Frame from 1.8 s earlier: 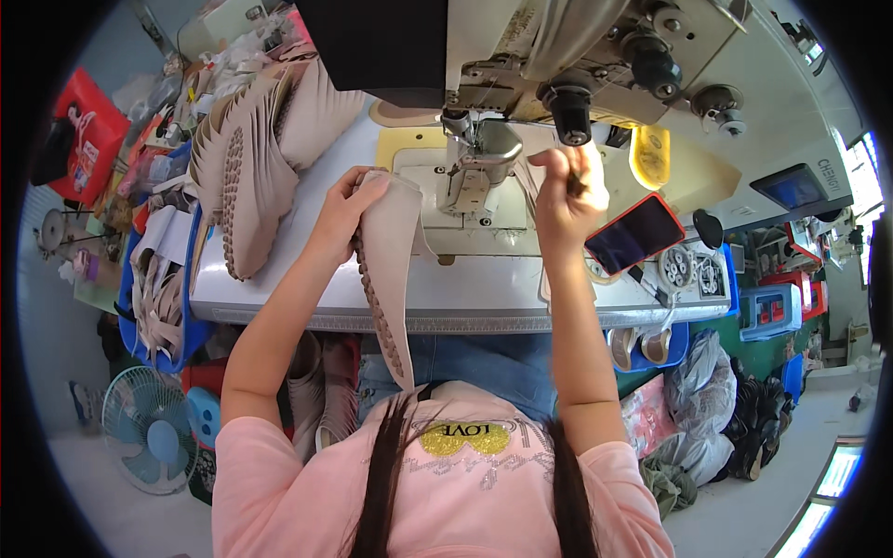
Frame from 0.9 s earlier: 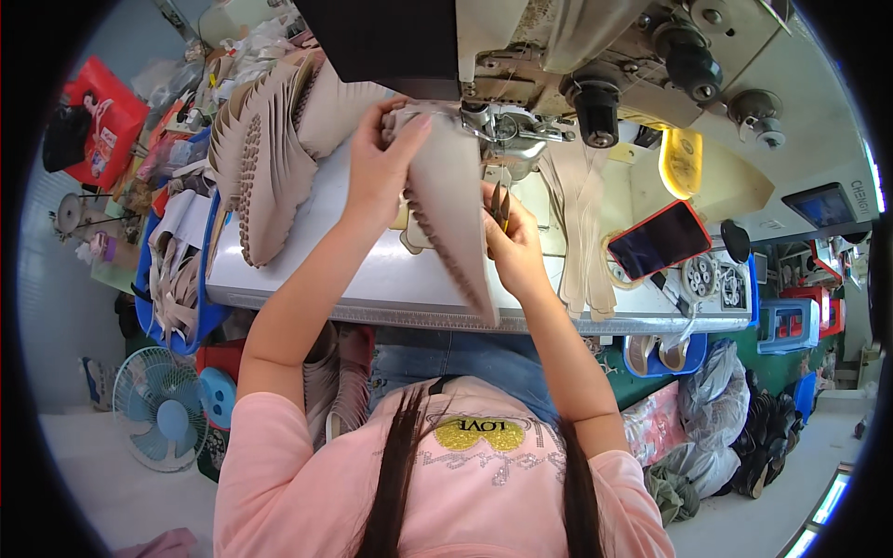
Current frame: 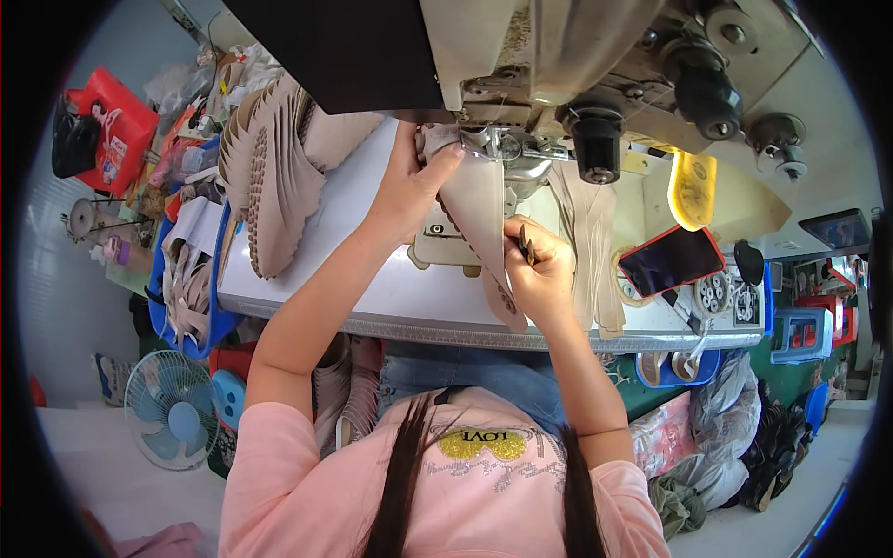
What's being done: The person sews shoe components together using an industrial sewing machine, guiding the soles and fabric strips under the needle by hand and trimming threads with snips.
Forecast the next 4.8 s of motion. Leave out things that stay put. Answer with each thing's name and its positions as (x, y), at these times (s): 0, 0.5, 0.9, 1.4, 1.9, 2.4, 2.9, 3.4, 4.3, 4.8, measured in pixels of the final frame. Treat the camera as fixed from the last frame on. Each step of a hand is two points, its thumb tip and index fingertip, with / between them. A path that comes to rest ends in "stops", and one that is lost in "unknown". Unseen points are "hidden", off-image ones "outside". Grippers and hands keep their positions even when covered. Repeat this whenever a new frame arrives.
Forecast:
beige studded shoe sole: (477, 209) (462, 231) (453, 225) (454, 197) (484, 195) (441, 171) (430, 148) (419, 125) stops
beige studded shoe sole: (271, 191) (271, 191) (271, 191) (271, 191) (271, 191) (271, 191) (271, 191) (271, 191) (254, 194) (379, 326)
thread snips with yellow handle: (526, 247) (528, 262) (533, 254) (536, 208) (591, 221) (613, 151) (611, 153) hidden hidden (626, 252)
left hand: (458, 148)/(439, 105) (460, 158)/(445, 110) (461, 135)/(451, 106) (439, 93)/(436, 74) (442, 127)/(437, 99) (429, 178)/(422, 156) (440, 104)/(448, 109) (383, 203)/(394, 213) (271, 203)/(227, 179) (367, 360)/(388, 320)
right hand: (506, 243)/(496, 234) (504, 266)/(494, 257) (503, 249)/(491, 249) (503, 203)/(491, 202) (560, 211)/(552, 206) (610, 155)/(622, 156) (603, 158)/(615, 156) (564, 149)/(571, 149) (564, 151)/(568, 146) (639, 210)/(636, 206)

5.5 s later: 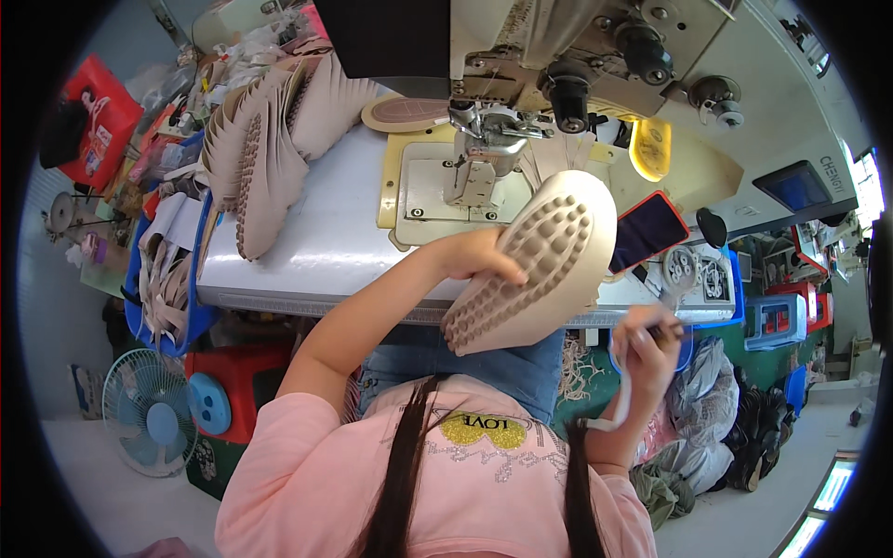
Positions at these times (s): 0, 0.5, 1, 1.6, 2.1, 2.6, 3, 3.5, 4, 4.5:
beige studded shoe sole: (537, 262) (399, 206) (424, 189) (427, 177) (469, 194) (459, 200) (460, 188) (454, 169) stops
thread snips with yellow handle: (664, 332) (507, 235) (523, 211) (521, 195) (533, 204) (507, 271) (511, 249) (512, 211) (509, 198) (508, 203)
beige fabric strip: (624, 388) (464, 211) (453, 318) (452, 306) (458, 303) (460, 309) (482, 280) (493, 242) (493, 224) (489, 229)
left hand: (521, 278)/(542, 252) (380, 212)/(393, 183) (407, 173)/(417, 158) (410, 148)/(423, 137) (400, 193)/(373, 155) (439, 287)/(454, 282) (434, 254)/(455, 243) (426, 214)/(460, 197) (443, 213)/(456, 174) (456, 190)/(456, 148)
right hand: (639, 338)/(635, 326) (469, 237)/(460, 234) (482, 209)/(479, 213) (482, 190)/(477, 198) (502, 201)/(494, 218) (481, 271)/(471, 257) (481, 249)/(476, 238) (481, 209)/(477, 202) (484, 193)/(478, 183) (484, 201)/(478, 185)

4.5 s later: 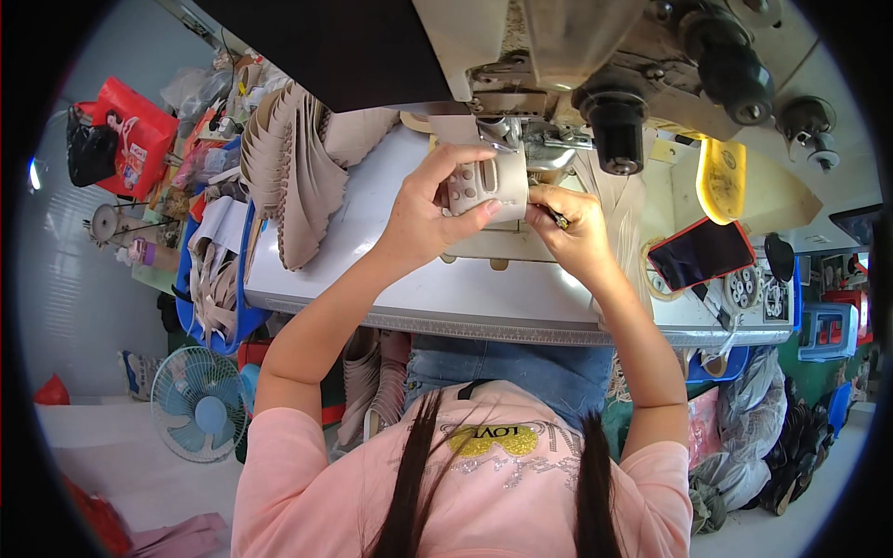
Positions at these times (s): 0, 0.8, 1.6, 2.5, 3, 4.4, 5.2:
beige studded shoe sole: (488, 181) (486, 190) (495, 198) (480, 191) (488, 175) hidden (443, 113)
thread snips with yellow handle: (554, 216) (544, 222) (550, 245) (558, 202) (586, 207) hidden hidden
left hand: (493, 207)/(491, 160) (485, 147)/(483, 136) (481, 181)/(455, 103) (456, 88)/(456, 75) (455, 83)/(452, 70) (472, 107)/(478, 114) (608, 215)/(609, 204)
right hand: (528, 213)/(520, 196) (516, 218)/(507, 206) (525, 250)/(516, 241) (528, 199)/(515, 200) (551, 200)/(542, 197) (632, 133)/(638, 128) (634, 128)/(642, 136)

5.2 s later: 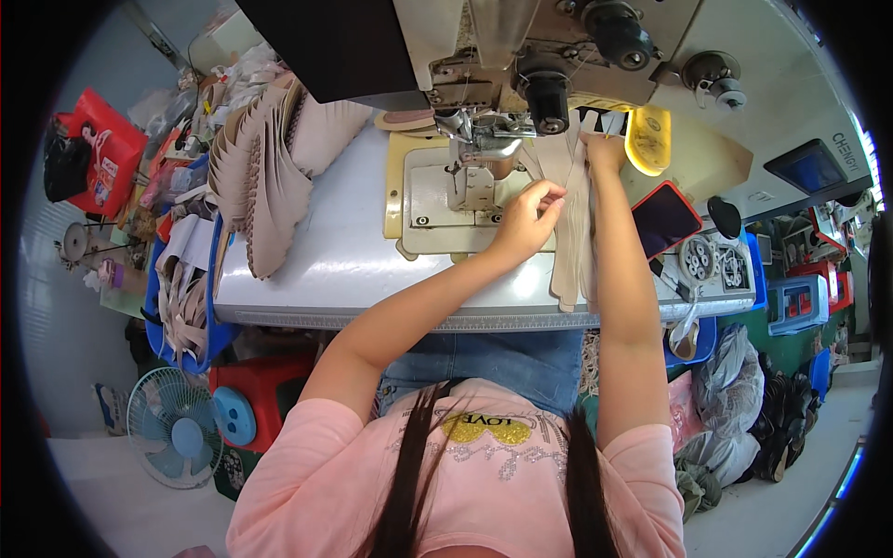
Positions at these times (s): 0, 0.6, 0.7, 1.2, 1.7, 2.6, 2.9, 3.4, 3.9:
beige studded shoe sole: (266, 199) (266, 199) (266, 199) (266, 199) (270, 200) (389, 234) (422, 219) (427, 202) (424, 191)
thread snips with yellow handle: hidden (604, 165) (602, 175) (630, 231) (674, 370) (495, 220) (532, 215) (527, 190) (519, 193)
beige fabric strip: hidden (584, 186) (579, 171) (657, 488) (599, 402) (455, 245) (490, 198) (477, 323) (472, 301)
left hand: (563, 204)/(564, 195) (564, 150)/(566, 143) (560, 145)/(564, 142) (591, 244)/(596, 203) (246, 189)/(244, 192) (378, 245)/(380, 214) (413, 215)/(417, 186) (419, 190)/(422, 173) (414, 175)/(420, 159)
right hand: (585, 129)/(594, 136) (582, 131)/(589, 137) (580, 136)/(588, 142) (718, 499)/(697, 513) (650, 394)/(627, 395) (454, 222)/(448, 232) (484, 216)/(484, 217) (484, 194)/(481, 196) (478, 192)/(474, 190)

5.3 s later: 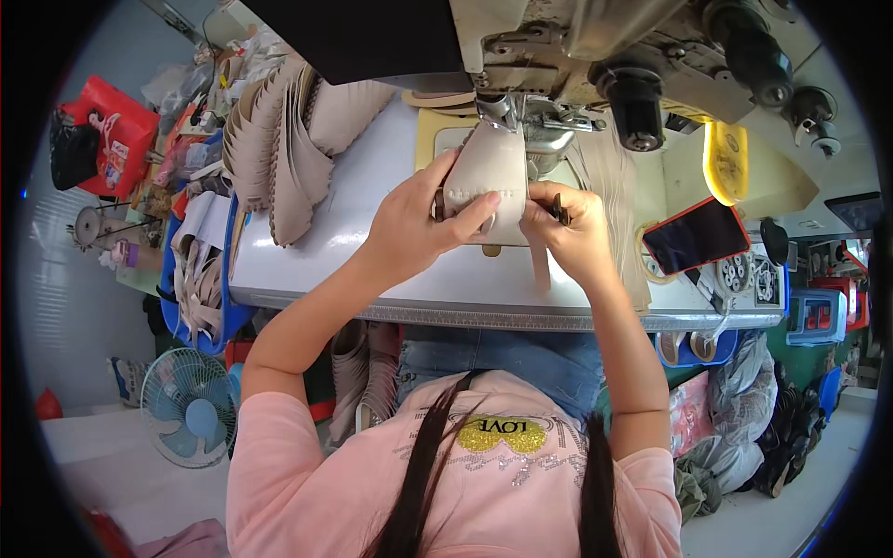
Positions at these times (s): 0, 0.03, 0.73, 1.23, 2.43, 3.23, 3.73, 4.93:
beige studded shoe sole: (486, 174) (485, 175) (484, 167) (487, 170) (484, 198) (477, 166) (477, 182) hidden
thread snips with yellow handle: (558, 211) (558, 211) (547, 198) (541, 206) (559, 232) (565, 187) (632, 164) (638, 200)
beige fabric strip: (539, 258) (540, 258) (528, 243) (519, 233) (529, 184) hidden hidden hidden
left hand: (469, 222)/(496, 207) (473, 224)/(499, 203) (494, 188)/(484, 143) (495, 137)/(461, 106) (475, 110)/(457, 84) (447, 34)/(449, 26) (471, 189)/(459, 134) (550, 238)/(564, 178)
right hand: (523, 209)/(515, 201) (523, 206)/(515, 197) (525, 199)/(517, 183) (511, 207)/(503, 195) (523, 224)/(510, 225) (532, 186)/(519, 182) (606, 162)/(605, 169) (622, 185)/(622, 188)

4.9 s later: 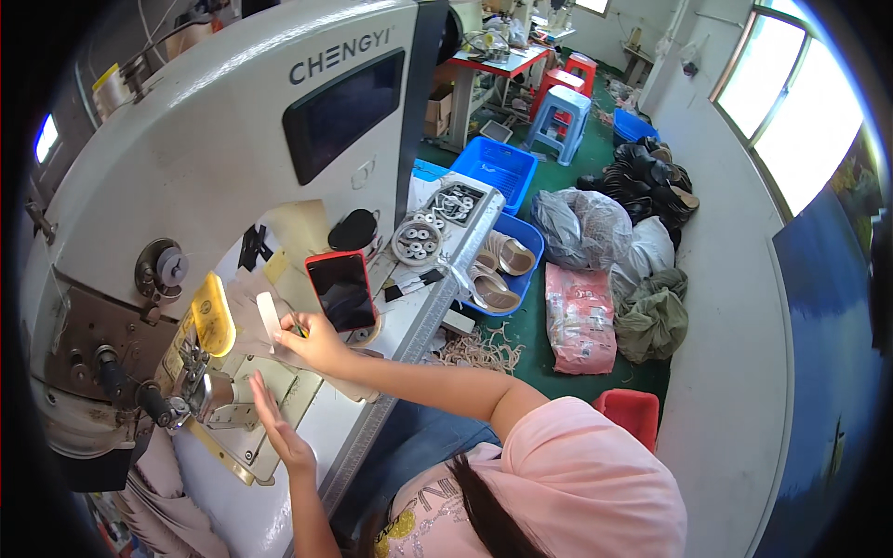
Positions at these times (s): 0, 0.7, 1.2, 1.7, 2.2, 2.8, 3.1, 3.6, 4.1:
beige studded shoe sole: (169, 525) (169, 525) (177, 522) (181, 540) outside (209, 500) (207, 484) (199, 473) (206, 463)
thread snips with yellow handle: (297, 326) (306, 374) (320, 430) (282, 421) (281, 426) (258, 419) (252, 408) (244, 397) (257, 412)
beige fabric strip: (269, 318) (410, 435) (328, 484) (285, 454) (280, 454) (225, 436) (254, 464) (310, 508) (308, 502)
left hand: (274, 427)/(251, 381) (271, 449)/(250, 439) (177, 528)/(171, 523) (194, 543)/(179, 555) outside (230, 500)/(213, 475) (226, 483)/(213, 458) (209, 468)/(200, 445) (203, 457)/(211, 436)
right hand: (278, 336)/(284, 334) (421, 432)/(400, 460) (315, 461)/(312, 463) (272, 446)/(274, 450) (274, 452)/(276, 454) (246, 447)/(250, 451) (241, 439)/(243, 437) (232, 428)/(235, 427) (242, 423)/(249, 433)

